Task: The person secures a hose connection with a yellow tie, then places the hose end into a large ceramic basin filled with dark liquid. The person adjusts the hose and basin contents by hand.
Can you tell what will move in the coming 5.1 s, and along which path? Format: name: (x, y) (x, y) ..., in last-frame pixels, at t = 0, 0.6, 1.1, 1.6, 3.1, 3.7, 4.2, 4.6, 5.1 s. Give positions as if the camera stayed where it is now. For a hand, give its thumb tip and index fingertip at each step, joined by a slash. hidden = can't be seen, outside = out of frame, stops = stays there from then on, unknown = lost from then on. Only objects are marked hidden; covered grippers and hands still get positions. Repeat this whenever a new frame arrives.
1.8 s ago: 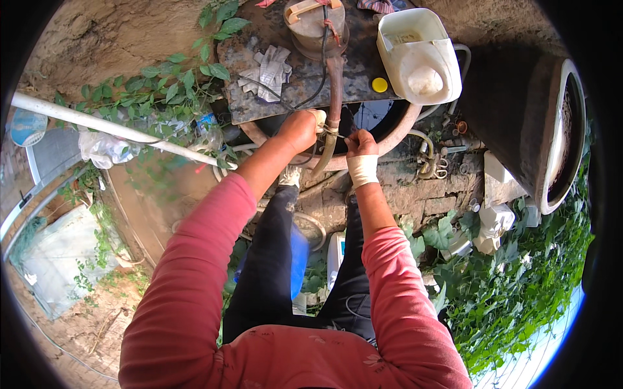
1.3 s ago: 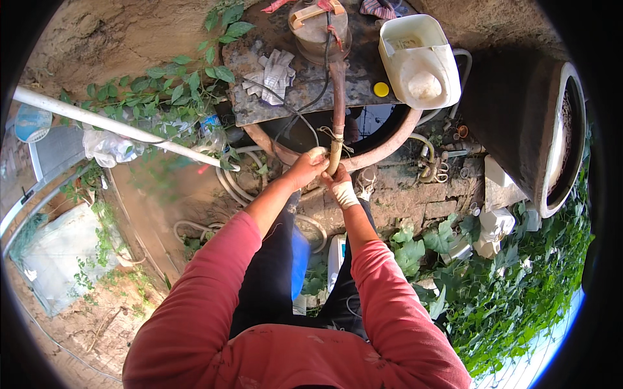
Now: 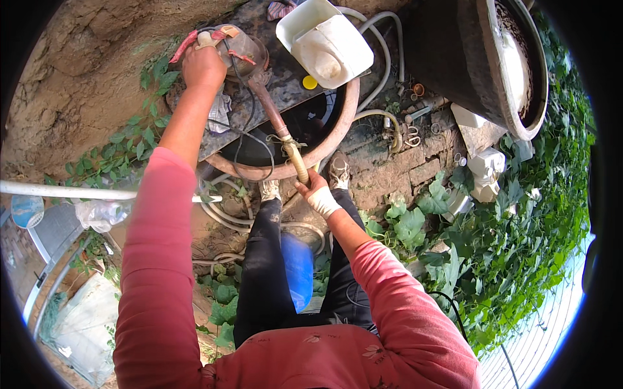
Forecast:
rusty submersible pump: (238, 55) (229, 100) (229, 241) outside hidden (550, 89) (512, 78) (521, 81) (525, 86)
yellowish ribbed hose: (301, 170) (319, 174) (302, 178) (388, 192) (552, 238) (562, 196) (547, 175) (525, 177) (428, 138)
left hand: (215, 52)/(209, 43) (204, 96)/(204, 99) (180, 307)/(183, 304) unknown
right hand: (296, 184)/(300, 176) (296, 204)/(294, 195) (277, 198)/(276, 197) (381, 195)/(372, 190) (538, 251)/(541, 245) (551, 218)/(550, 203) (539, 192)/(541, 191) (517, 192)/(520, 192) (433, 179)/(438, 158)

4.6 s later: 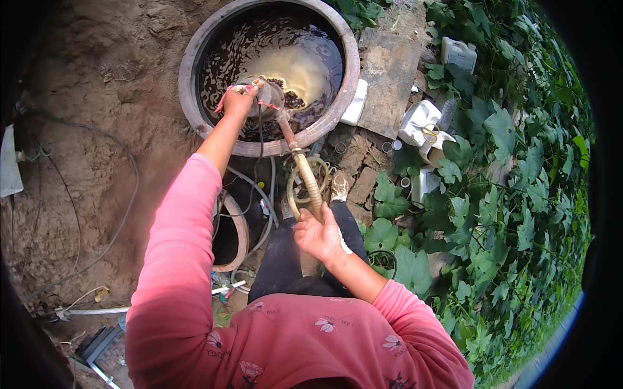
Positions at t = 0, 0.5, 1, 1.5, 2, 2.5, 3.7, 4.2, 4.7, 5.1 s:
rusty submersible pump: (266, 99) (268, 101) (278, 104) (268, 99) (264, 92) (262, 93) (248, 101) (282, 95) hidden hidden
yellowish ribbed hose: (311, 190) (264, 209) (260, 200) (302, 220) (302, 161) (299, 161) (293, 210) (292, 197) (296, 169) (305, 151)
black power cord: (257, 170) (257, 170) (257, 170) (257, 170) (257, 170) (257, 170) (257, 170) (282, 208) (264, 140) (258, 119)
left hand: (257, 89)/(255, 90) (256, 86)/(254, 87) (261, 83)/(259, 87) (255, 81)/(253, 88) (257, 85)/(255, 87) (257, 89)/(257, 86) (245, 206)/(233, 188) (257, 236)/(258, 236) (254, 151)/(263, 156) (246, 131)/(253, 137)
right hand: (324, 205)/(307, 213) (286, 230)/(302, 203) (261, 213)/(269, 193) (302, 221)/(301, 217) (301, 176)/(299, 184) (299, 175)/(296, 183) (304, 168)/(300, 178) (305, 145)/(299, 155) (266, 181)/(271, 169) (303, 158)/(304, 159)

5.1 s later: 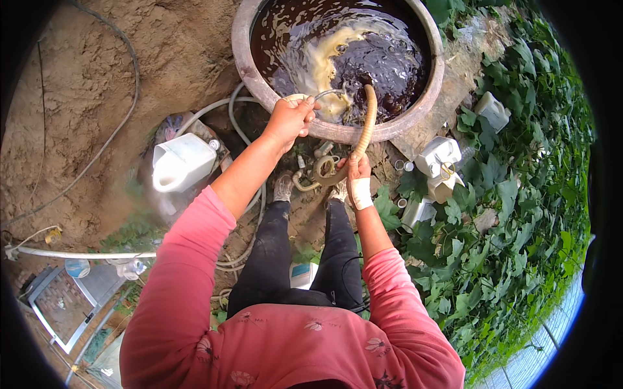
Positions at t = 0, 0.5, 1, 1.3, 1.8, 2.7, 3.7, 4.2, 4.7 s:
yellowish ribbed hose: (360, 148) (371, 137) (373, 152) (389, 153) (385, 141) (396, 149) (385, 151) (403, 146) (385, 149)
black power cord: (329, 92) (321, 122) (280, 149) (279, 162) (280, 151) (270, 150) (262, 190) (278, 181) (290, 166)
left hand: (314, 100)/(319, 110) (320, 134)/(317, 125) (235, 191)/(233, 189) (229, 215)/(234, 213) (240, 205)/(245, 199) (237, 190)/(239, 180) (208, 231)/(209, 225) stops
right hand: (352, 153)/(347, 154) (385, 91)/(381, 99) (339, 170)/(344, 157) (363, 166)/(365, 160) (401, 112)/(402, 115) (393, 147)/(397, 148) (338, 134)/(333, 137) (405, 134)/(408, 136) (408, 113)/(420, 106)

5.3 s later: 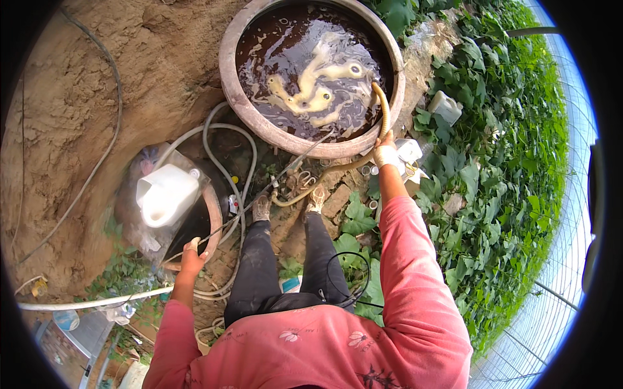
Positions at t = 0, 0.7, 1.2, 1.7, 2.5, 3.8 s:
yellowish ribbed hose: (366, 159) (345, 162) stops
black power cord: (261, 193) (223, 208) stops
left hand: (206, 254)/(198, 238) (201, 274)/(198, 269) (226, 342)/(222, 348) (232, 350)/(226, 353) (227, 345)/(220, 342) (232, 354)/(229, 354)
right hand: (378, 138)/(388, 131) (377, 193)/(382, 187) (381, 207)/(384, 202) (359, 218)/(362, 212) (288, 297)/(288, 288) (335, 282)/(338, 276)

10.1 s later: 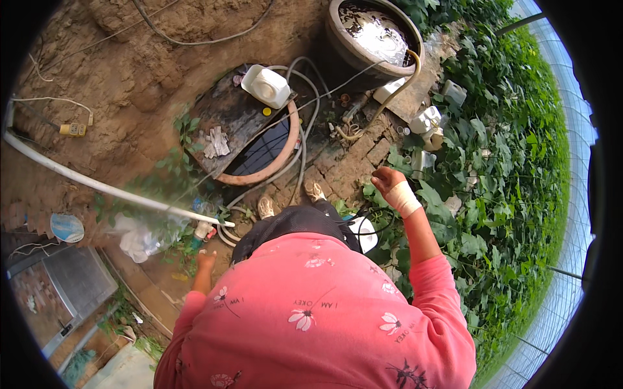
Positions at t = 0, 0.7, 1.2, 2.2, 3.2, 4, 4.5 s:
left hand: (216, 251)/(205, 248) (278, 164)/(270, 153) (301, 126)/(297, 111) (299, 124)/(297, 114) unknown
right hand: (372, 181)/(375, 176) (351, 162)/(353, 163) (334, 155)/(337, 158) (329, 140)/(328, 141) (328, 142)/(330, 144) (332, 163)/(339, 159) (360, 167)/(363, 165)

